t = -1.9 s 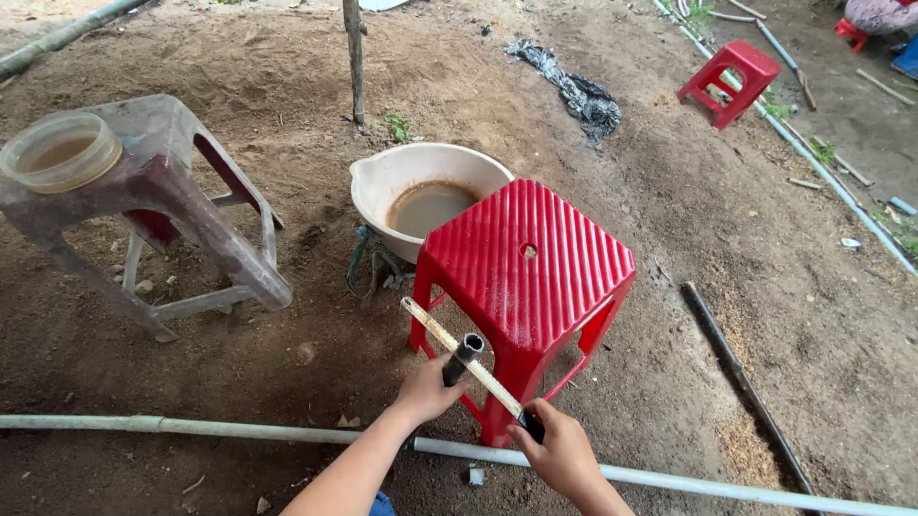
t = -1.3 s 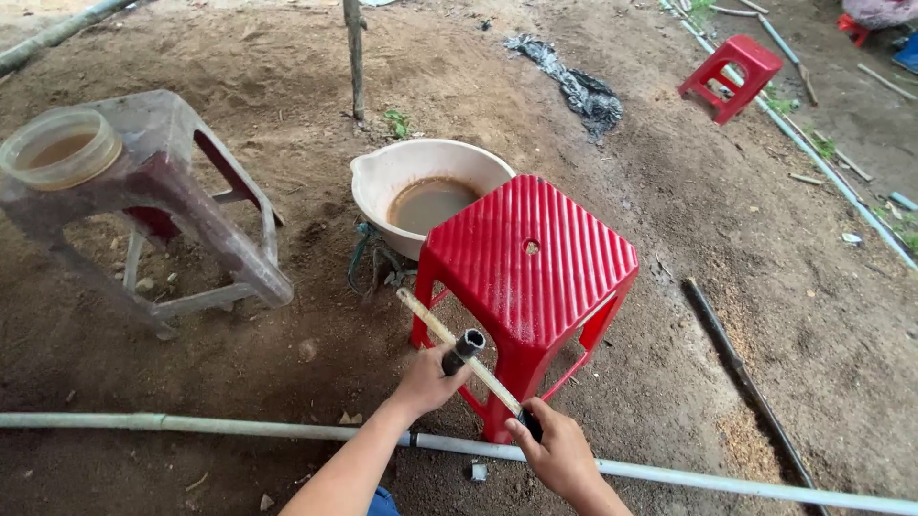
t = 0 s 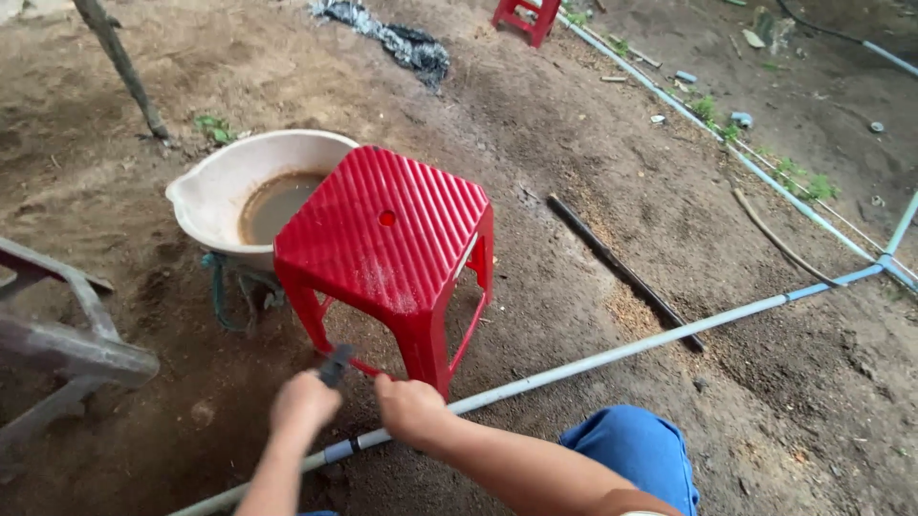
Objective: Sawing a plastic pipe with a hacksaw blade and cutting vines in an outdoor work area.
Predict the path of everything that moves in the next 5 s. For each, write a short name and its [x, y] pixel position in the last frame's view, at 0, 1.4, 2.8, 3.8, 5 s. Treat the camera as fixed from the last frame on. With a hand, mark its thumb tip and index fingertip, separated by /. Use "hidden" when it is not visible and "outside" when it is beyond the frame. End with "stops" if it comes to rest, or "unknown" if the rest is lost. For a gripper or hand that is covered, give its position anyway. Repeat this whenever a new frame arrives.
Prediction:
dark plastic pipe: [328, 374] [226, 494] outside [229, 507] [204, 514]
hacksaw blade with black handle: hidden hidden [353, 372] [327, 343] [327, 349]
left hand: [329, 397]/[331, 394] [296, 401]/[298, 400] [323, 396]/[322, 388] [336, 394]/[338, 388] [326, 395]/[327, 389]
right hand: [388, 395]/[386, 393] [386, 416]/[379, 412] [381, 396]/[381, 394] [366, 381]/[374, 383] [373, 393]/[383, 391]

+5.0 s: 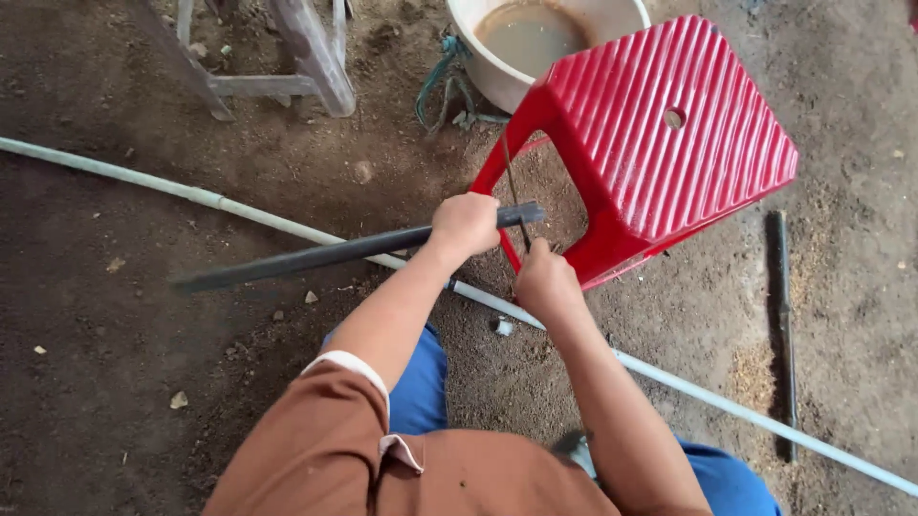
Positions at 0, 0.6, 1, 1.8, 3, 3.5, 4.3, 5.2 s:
hacksaw blade with black handle: [515, 198] [516, 228] [511, 228] [502, 209] [523, 228] [521, 220] [501, 213] [497, 209]
left hand: [489, 234]/[490, 230] [479, 227]/[479, 223] [475, 229]/[476, 230] [466, 224]/[467, 221] [485, 236]/[490, 234] [483, 228]/[485, 224] [463, 213]/[460, 208] [470, 220]/[464, 213]
right hand: [524, 263]/[532, 268] [526, 284]/[533, 286] [518, 279]/[528, 283] [529, 285]/[536, 286] [529, 272]/[533, 275] [524, 263]/[530, 264] [522, 279]/[524, 285] [526, 293]/[526, 294]

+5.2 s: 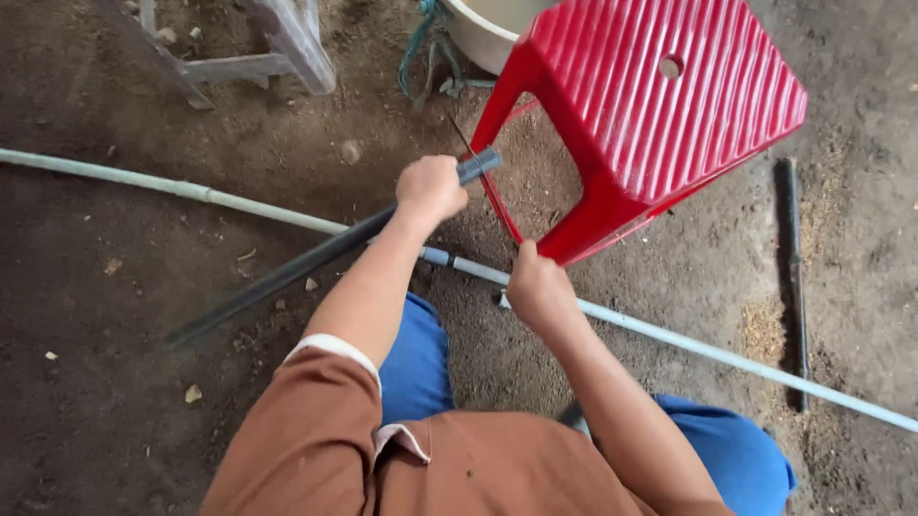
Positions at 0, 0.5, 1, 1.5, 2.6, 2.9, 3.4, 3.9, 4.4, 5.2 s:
dark plastic pipe: [336, 248] [351, 241] [342, 244] [335, 243] [487, 216] [446, 257] stops
hacksaw blade with black handle: [486, 182] [500, 170] [493, 192] [490, 185] [503, 229] [500, 225] [494, 220] stops
left hand: [459, 196]/[453, 189] [482, 215]/[478, 206] [456, 197]/[454, 192] [462, 200]/[457, 191] [486, 232]/[470, 215] [534, 372]/[556, 328] [390, 304]/[381, 309] [396, 320]/[379, 324] [381, 306]/[356, 313] [396, 339]/[388, 342]
right hand: [522, 267]/[522, 268] [519, 241]/[524, 243] [514, 261]/[514, 264] [519, 264]/[524, 267] [513, 279]/[525, 278] [516, 300]/[526, 295] stops

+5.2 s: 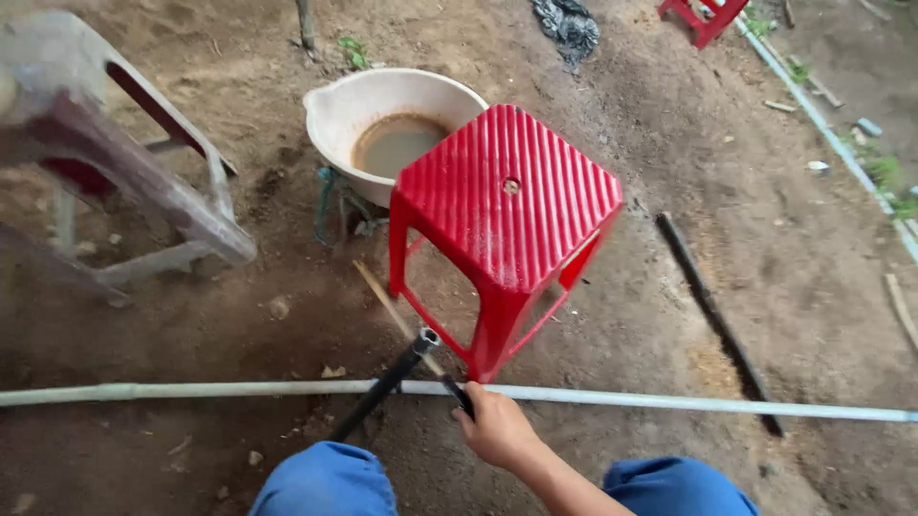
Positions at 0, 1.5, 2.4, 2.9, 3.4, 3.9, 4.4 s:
dark plastic pipe: [376, 394] [376, 394] [376, 394] [376, 394] [375, 397] [365, 370] [310, 393]
hacksaw blade with black handle: [413, 338] [415, 328] [412, 330] [411, 329] [434, 330] [431, 303] [421, 276]
left hand: [340, 493]/[333, 499] [333, 469]/[327, 482] [333, 420]/[324, 425] [326, 342]/[322, 327] [406, 379]/[393, 343] [429, 341]/[428, 332] [418, 324]/[405, 304]
right hand: [454, 412]/[467, 406] [450, 403]/[459, 389] [452, 405]/[464, 396] [445, 403]/[459, 400] [456, 391]/[468, 387] [466, 367]/[471, 348] [459, 343]/[462, 323]

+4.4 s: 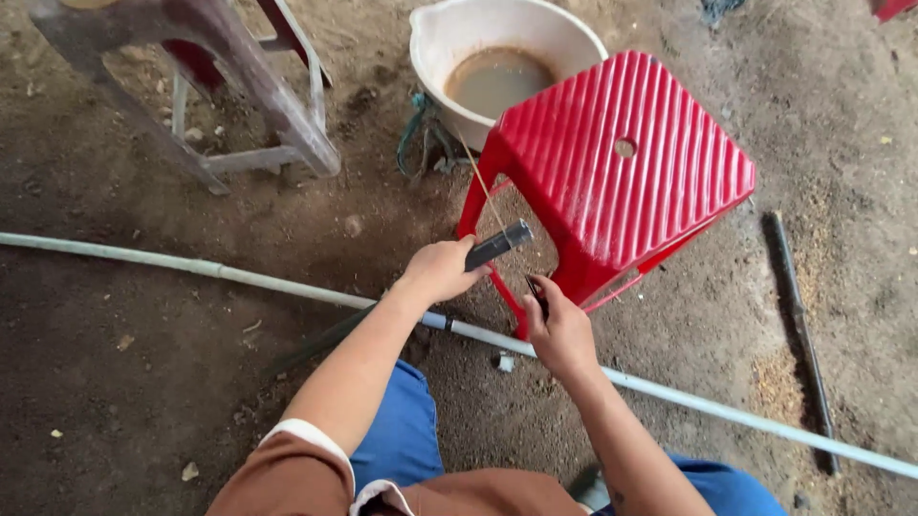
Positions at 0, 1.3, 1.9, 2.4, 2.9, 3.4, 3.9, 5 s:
dark plastic pipe: [376, 312] [335, 332] [320, 332] [341, 321] [317, 329] [313, 331] [337, 307] [333, 314]
hacksaw blade with black handle: [501, 224] [483, 265] [475, 269] [482, 248] [464, 263] [461, 266] [479, 251] [471, 257]
left hand: [487, 271]/[477, 249] [452, 269]/[448, 266] [446, 276]/[443, 269] [463, 268]/[462, 268] [440, 259]/[442, 257] [422, 251]/[426, 247] [450, 261]/[456, 256] [449, 265]/[451, 258]
right hand: [525, 299]/[531, 280] [498, 319]/[494, 307] [499, 320]/[495, 316] [498, 295]/[497, 289] [494, 316]/[489, 310] [503, 333]/[498, 325] [501, 303]/[498, 296] [499, 310]/[496, 311]

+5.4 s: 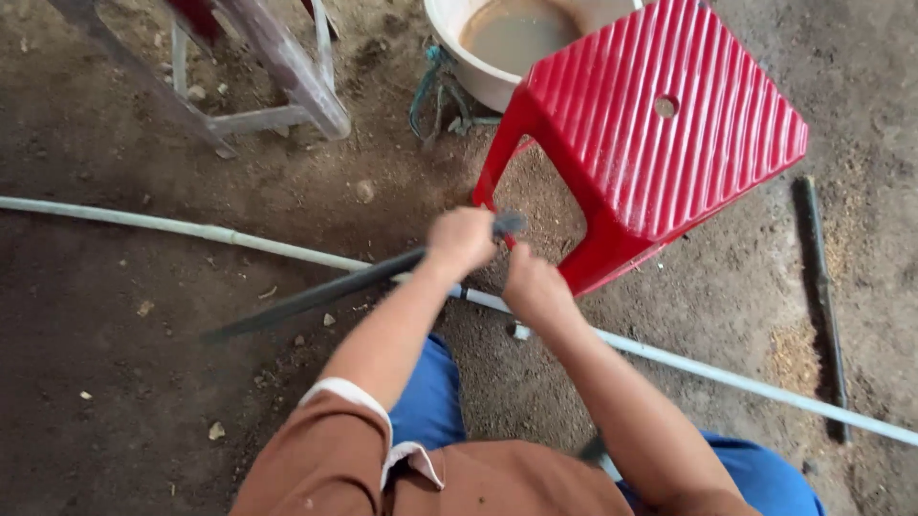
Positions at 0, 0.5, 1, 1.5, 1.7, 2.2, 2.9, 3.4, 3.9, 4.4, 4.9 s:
dark plastic pipe: [361, 280] [359, 284] [338, 293] [342, 291] [354, 287] [340, 298] [353, 295] [355, 288] [335, 305] [361, 292] [333, 302]
hacksaw blade with black handle: [503, 226] [497, 223] [484, 242] [493, 235] [499, 229] [491, 240] [494, 230] [494, 230] [477, 243] [503, 236] [485, 241]
left hand: [476, 241]/[477, 237] [471, 234]/[469, 229] [451, 232]/[452, 225] [461, 237]/[460, 232] [464, 245]/[467, 239] [456, 239]/[454, 230] [470, 242]/[472, 233] [472, 244]/[473, 239] [460, 243]/[455, 236] [479, 252]/[479, 246] [453, 240]/[452, 234]
right hand: [519, 276]/[517, 273] [518, 270]/[516, 268] [518, 296]/[516, 294] [515, 289]/[512, 287] [519, 287]/[516, 284] [522, 311]/[519, 305] [525, 292]/[523, 291] [521, 296]/[517, 296] [521, 307]/[518, 304] [518, 285]/[518, 284] [516, 300]/[513, 298]

